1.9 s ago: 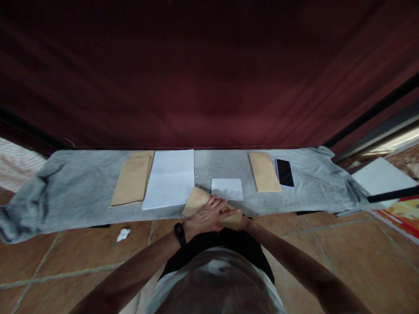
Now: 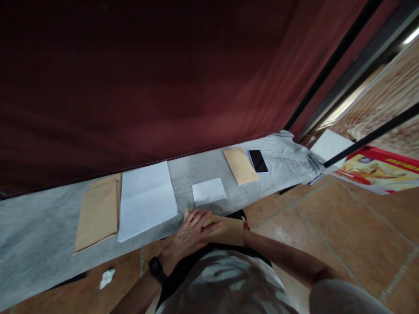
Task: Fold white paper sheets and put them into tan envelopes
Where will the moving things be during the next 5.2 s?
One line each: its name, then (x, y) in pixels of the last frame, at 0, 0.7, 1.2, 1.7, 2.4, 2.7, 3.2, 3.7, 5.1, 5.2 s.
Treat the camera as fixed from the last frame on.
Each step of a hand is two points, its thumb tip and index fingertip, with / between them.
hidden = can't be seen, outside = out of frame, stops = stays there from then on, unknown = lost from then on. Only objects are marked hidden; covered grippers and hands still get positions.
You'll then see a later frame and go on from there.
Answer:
tan envelope: (215, 229) (206, 221) (188, 210) (182, 208) (181, 208) (181, 207) (183, 207) (199, 202) (213, 177) (210, 179)
folded white paper: (209, 192) (209, 192) (209, 192) (208, 190) (217, 185) (229, 186) (222, 199) (223, 196) hidden hidden
left hand: (208, 240)/(219, 223) (204, 228)/(213, 210) (185, 219)/(189, 200) (185, 219)/(183, 198) (186, 219)/(181, 197) (187, 218)/(181, 196) (190, 217)/(183, 196) (201, 213)/(197, 190) (206, 202)/(204, 198) (211, 201)/(211, 200)

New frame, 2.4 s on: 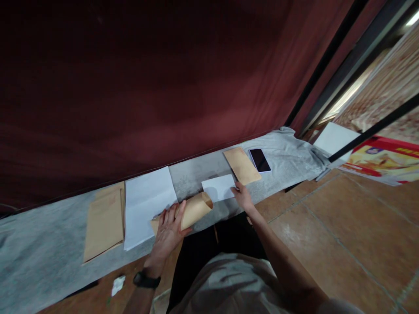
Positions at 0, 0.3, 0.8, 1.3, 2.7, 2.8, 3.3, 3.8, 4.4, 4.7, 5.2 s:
tan envelope: (185, 214) (185, 213) (187, 213) (202, 206) (215, 180) (212, 182) (205, 184) stops
folded white paper: (219, 188) (231, 189) (225, 202) (225, 199) hidden hidden hidden hidden hidden hidden hidden
left hand: (190, 224)/(184, 202) (191, 223)/(183, 202) (194, 222)/(185, 201) (205, 217)/(199, 195) (209, 206)/(207, 201) (214, 204)/(214, 204) (205, 201)/(203, 199) (198, 204)/(194, 196) (210, 175)/(210, 167) (211, 179)/(212, 169) (215, 197)/(216, 185)
right hand: (231, 189)/(230, 189) (243, 193)/(242, 195) (242, 198)/(238, 201) (229, 201)/(228, 207) (227, 197)/(228, 195) (225, 198)/(226, 196) (222, 197)/(224, 196) (219, 203)/(213, 197) stops

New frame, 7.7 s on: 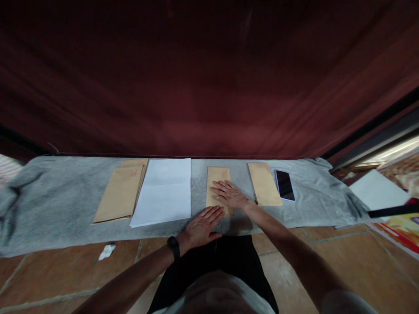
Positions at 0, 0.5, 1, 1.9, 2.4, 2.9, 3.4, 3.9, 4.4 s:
left hand: (221, 236)/(225, 215) (220, 235)/(225, 215) (221, 234)/(225, 215) (228, 196)/(232, 188) (220, 221)/(225, 208) (215, 215)/(218, 212) (215, 214)/(219, 211) (215, 222)/(220, 213) (215, 224)/(218, 212)
right hand: (218, 198)/(211, 190) (213, 187)/(211, 178) (222, 215)/(219, 201) (230, 226)/(226, 213) (231, 221)/(226, 213) (231, 216)/(227, 213) (231, 213)/(230, 212) (224, 221)/(221, 211) (228, 226)/(228, 212)

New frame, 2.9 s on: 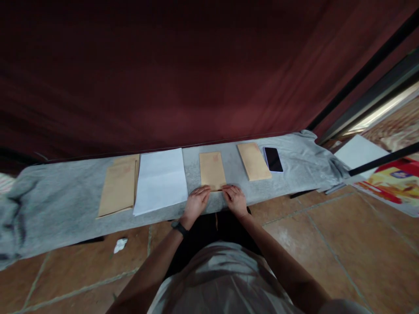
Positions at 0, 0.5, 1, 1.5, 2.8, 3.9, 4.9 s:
tan envelope: (212, 171) (212, 172) (212, 171) (212, 172) (213, 172) (227, 166) (218, 173)
left hand: (209, 194)/(213, 191) (209, 194)/(213, 191) (211, 201)/(214, 192) (211, 202)/(212, 191) (210, 203)/(210, 193) (222, 185)/(216, 176) (210, 191)/(209, 188)
right hand: (224, 193)/(221, 192) (224, 191)/(224, 191) (218, 198)/(215, 190) (222, 202)/(221, 191) (221, 200)/(220, 190) (228, 182)/(226, 190) (227, 203)/(223, 191)

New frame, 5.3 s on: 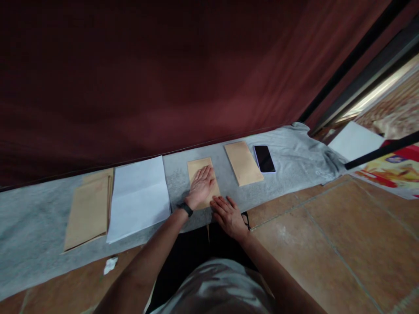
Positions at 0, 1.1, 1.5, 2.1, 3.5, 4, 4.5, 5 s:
left hand: (214, 180)/(213, 169) (217, 214)/(218, 197) (215, 225)/(215, 205) (214, 223)/(217, 205) (214, 178)/(214, 168) (215, 182)/(215, 171) (211, 224)/(215, 207) (205, 227)/(206, 210)
right hand: (216, 215)/(210, 204) (220, 214)/(212, 206) (217, 212)/(210, 201) (208, 179)/(206, 170) (220, 214)/(214, 203) (220, 213)/(214, 203) (220, 215)/(213, 204) (221, 218)/(215, 206)

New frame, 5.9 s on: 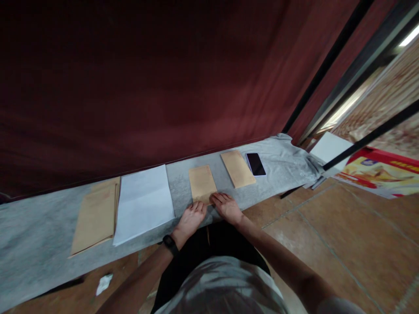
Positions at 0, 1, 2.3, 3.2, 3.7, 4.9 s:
tan envelope: (203, 185) (207, 172) (207, 189) (203, 191) stops
left hand: (200, 212)/(205, 211) (189, 180)/(191, 182) (210, 207)/(209, 208) (198, 209)/(195, 213) (199, 210)/(194, 212) (211, 194)/(213, 186)
right hand: (216, 205)/(209, 198) (223, 166)/(218, 158) (208, 207)/(210, 200) (212, 209)/(214, 201) (212, 222)/(205, 210) (211, 222)/(204, 211)

